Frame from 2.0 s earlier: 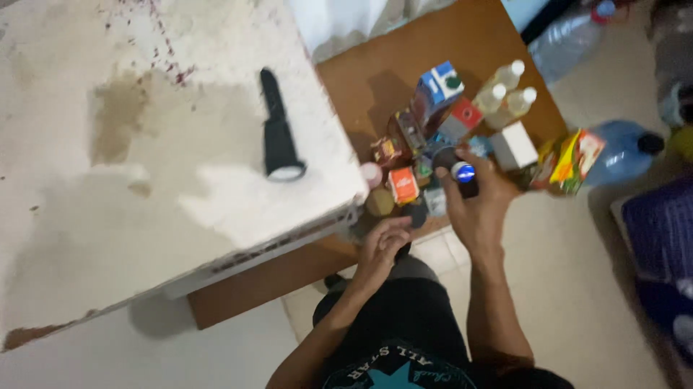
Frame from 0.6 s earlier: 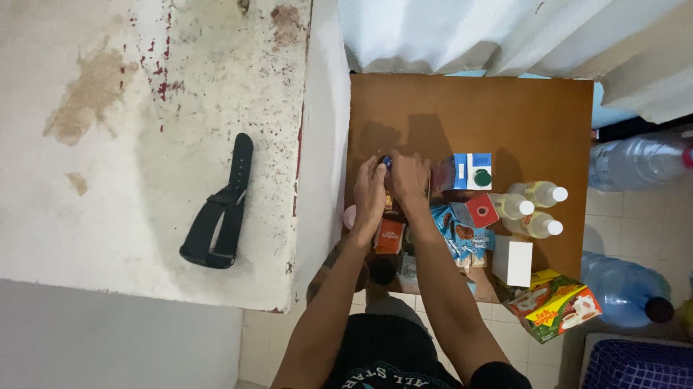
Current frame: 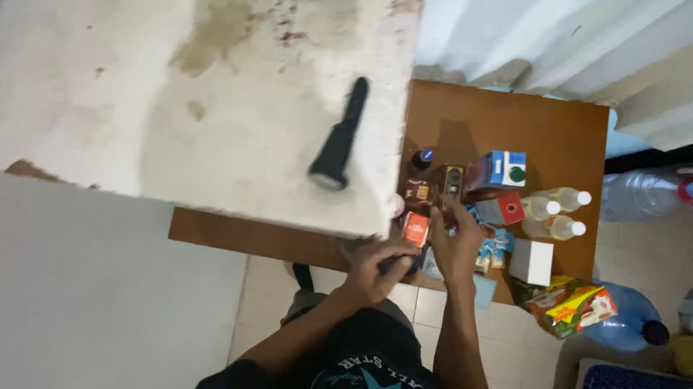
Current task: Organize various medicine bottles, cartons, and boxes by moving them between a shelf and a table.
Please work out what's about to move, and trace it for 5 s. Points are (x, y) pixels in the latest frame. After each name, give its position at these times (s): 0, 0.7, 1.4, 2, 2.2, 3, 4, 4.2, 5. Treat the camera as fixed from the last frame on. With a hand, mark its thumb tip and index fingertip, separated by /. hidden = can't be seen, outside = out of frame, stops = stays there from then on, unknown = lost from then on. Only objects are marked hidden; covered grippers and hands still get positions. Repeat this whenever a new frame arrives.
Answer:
dark bottle with blue cap: hidden hidden (264, 165) (274, 174) (276, 177) (280, 221) (299, 267) (312, 275) (498, 243)
white plastic basket: hidden (273, 186) (270, 212) (264, 219) (260, 221) (272, 221) (271, 194) (266, 195) hidden
left hand: (404, 261)/(411, 249) (267, 197)/(279, 196) (250, 252)/(259, 253) (239, 273)/(244, 278) (234, 277)/(240, 279) (245, 267)/(250, 261) (256, 191)/(268, 193) (256, 220)/(274, 218) (474, 250)/(482, 215)
right hand: (434, 210)/(440, 198) (262, 278)/(265, 262) (258, 195)/(282, 187) (263, 176)/(293, 179) (264, 178)/(293, 180) (264, 226)/(293, 220) (286, 270)/(315, 269) (296, 280)/(326, 276) (491, 250)/(515, 236)

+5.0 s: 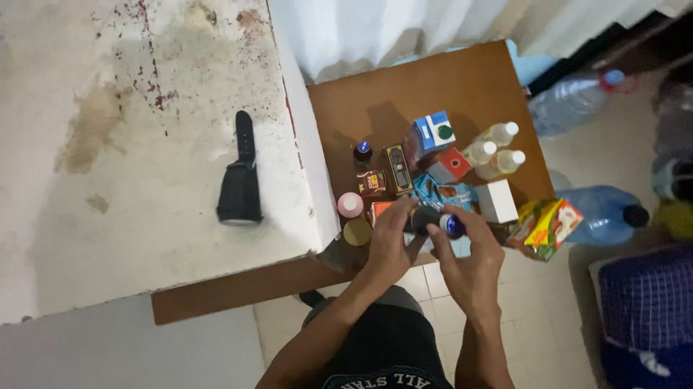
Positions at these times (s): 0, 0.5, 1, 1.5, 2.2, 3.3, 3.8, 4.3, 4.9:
dark bottle with blue cap: (433, 221) (392, 125) (377, 134) stops
dark bottle with blue cap: (185, 267) (185, 267) (185, 267) (185, 267) (185, 267) (185, 267) (185, 267) (225, 257) (181, 326)
white plastic basket: hidden hidden hidden hidden hidden (243, 241) (252, 258) (250, 274) (259, 252)
left hand: (425, 232)/(415, 198) (385, 175)/(359, 150) (380, 174)/(354, 154) (383, 178)/(358, 156) (377, 267)/(378, 254) (249, 256)/(249, 252) (260, 309)/(268, 309) (257, 336)/(263, 329) (264, 300)/(272, 298)
right hand: (431, 230)/(445, 208) (395, 131)/(397, 116) (379, 135)/(380, 126) (379, 140)/(377, 131) (393, 197)/(395, 183) (250, 301)/(252, 288) (246, 239)/(263, 224) (256, 228)/(276, 220) (241, 274)/(259, 269)

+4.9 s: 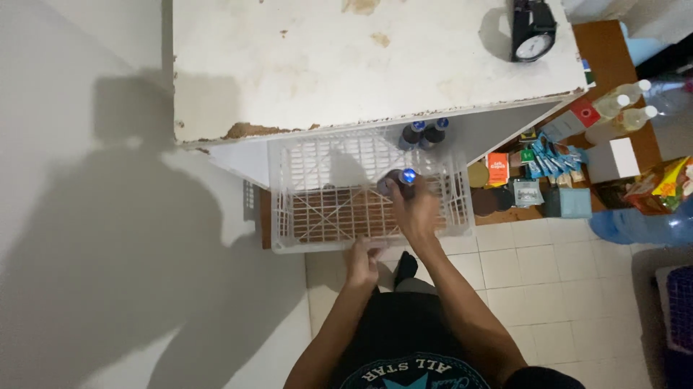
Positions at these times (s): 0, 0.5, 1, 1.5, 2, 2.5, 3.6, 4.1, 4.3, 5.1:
dark bottle with blue cap: (398, 183) (442, 204) (523, 214) (641, 118) (601, 5) (518, 48) (519, 57) hidden hidden hidden
white plastic basket: (370, 188) (359, 171) (380, 173) (380, 173) (380, 173) (380, 173) (380, 173) (380, 173) (380, 173) (367, 166)
left hand: (364, 237)/(369, 238) (355, 185)/(352, 182) (474, 242)/(460, 200) (598, 153)/(592, 120) (547, 90)/(528, 62) (523, 95)/(502, 73) (551, 105)/(531, 78) (465, 204)/(465, 207) (399, 203)/(395, 202) (371, 201)/(374, 204)
right hand: (391, 182)/(406, 181) (439, 210)/(454, 206) (511, 221)/(526, 218) (627, 130)/(654, 109) (585, 30)/(600, 9) (507, 65)/(508, 53) (507, 73)/(513, 66) (561, 144)/(560, 136) (504, 177)/(506, 169) (433, 190)/(433, 177)

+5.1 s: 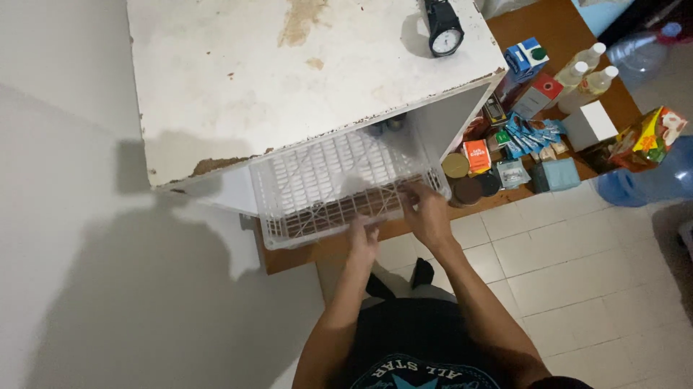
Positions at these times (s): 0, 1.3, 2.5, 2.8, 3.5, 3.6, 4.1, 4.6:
dark bottle with blue cap: (376, 128) (393, 173) (447, 191) (520, 175) outside outside (496, 24) (481, 36)
white plastic basket: (346, 182) (359, 208) (360, 173) stops
left hand: (358, 215)/(362, 217) (379, 259)/(384, 257) (410, 221)/(400, 210) (511, 205)/(503, 163) (539, 69)/(520, 38) (524, 69)/(502, 44) (501, 64)/(478, 47) (497, 68)/(476, 50)
right hand: (404, 195)/(402, 183) (387, 172)/(401, 161) (441, 195)/(457, 184) (507, 184)/(520, 171) outside outside (492, 29)/(494, 19) (482, 40)/(484, 34)

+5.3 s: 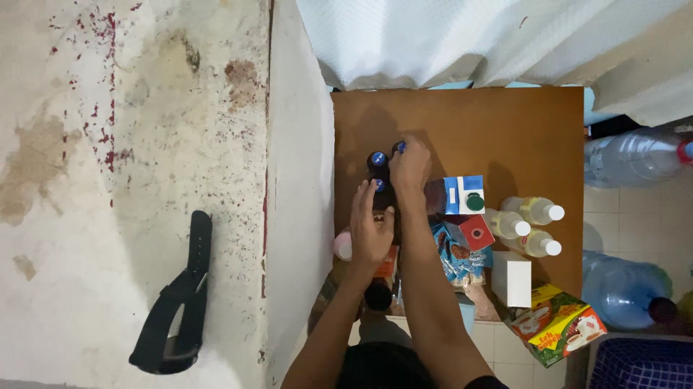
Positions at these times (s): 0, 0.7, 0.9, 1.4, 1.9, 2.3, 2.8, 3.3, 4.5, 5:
dark bottle with blue cap: (261, 269) (261, 269) (261, 269) (261, 269) (261, 269) (261, 269) (296, 254) (278, 267) (215, 376) (215, 367)
white plastic basket: (189, 275) (189, 275) (189, 275) (189, 275) (227, 238) (224, 263) (215, 295) (223, 290) (240, 224) (235, 223)
left hand: (390, 209)/(373, 181) (373, 297)/(374, 271) (332, 343)/(337, 323) (226, 276)/(246, 263) (256, 255)/(264, 252) (255, 316)/(256, 308) (240, 350)/(252, 339) (241, 353)/(251, 344) (254, 251)/(264, 255) (254, 249)/(265, 244)
right hand: (400, 153)/(403, 139) (408, 240)/(408, 228) (384, 323)/(380, 312) (247, 356)/(244, 342) (246, 333)/(248, 321) (279, 263)/(300, 254) (285, 248)/(315, 249) (275, 259)/(301, 258) (212, 361)/(239, 366) (212, 352)/(240, 357)

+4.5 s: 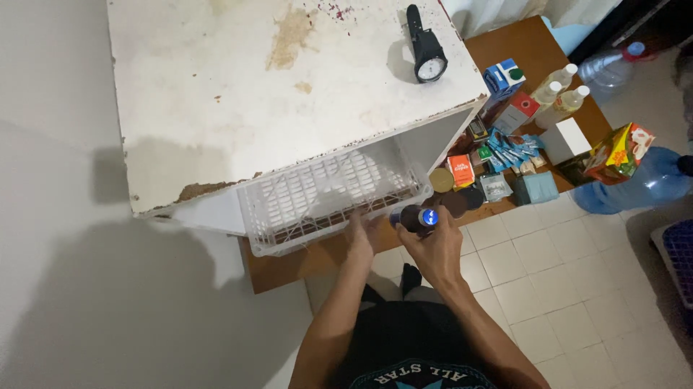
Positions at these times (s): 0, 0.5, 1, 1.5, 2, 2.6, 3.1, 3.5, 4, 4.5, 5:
dark bottle with blue cap: (415, 218) (411, 214) (409, 217) (427, 227) (517, 191) (552, 34) (501, 37) (481, 63) (472, 78) (469, 84) hidden
left hand: (357, 207)/(364, 212) (362, 197)/(366, 194) (363, 198)/(369, 201) (415, 254)/(408, 221) (508, 215)/(496, 182) (517, 96)/(503, 65) (491, 80)/(473, 62) (486, 84)/(470, 67) (486, 83)/(470, 68) (487, 83)/(471, 67) (488, 89)/(471, 73)
right hand: (400, 225)/(422, 222) (395, 221)/(420, 216) (394, 224)/(415, 216) (413, 237)/(436, 221) (506, 202)/(536, 173) (545, 48)/(556, 33) (496, 42)/(503, 29) (483, 66)/(482, 61) (474, 80)/(474, 74) (471, 84)/(468, 81) (475, 82)/(473, 81)

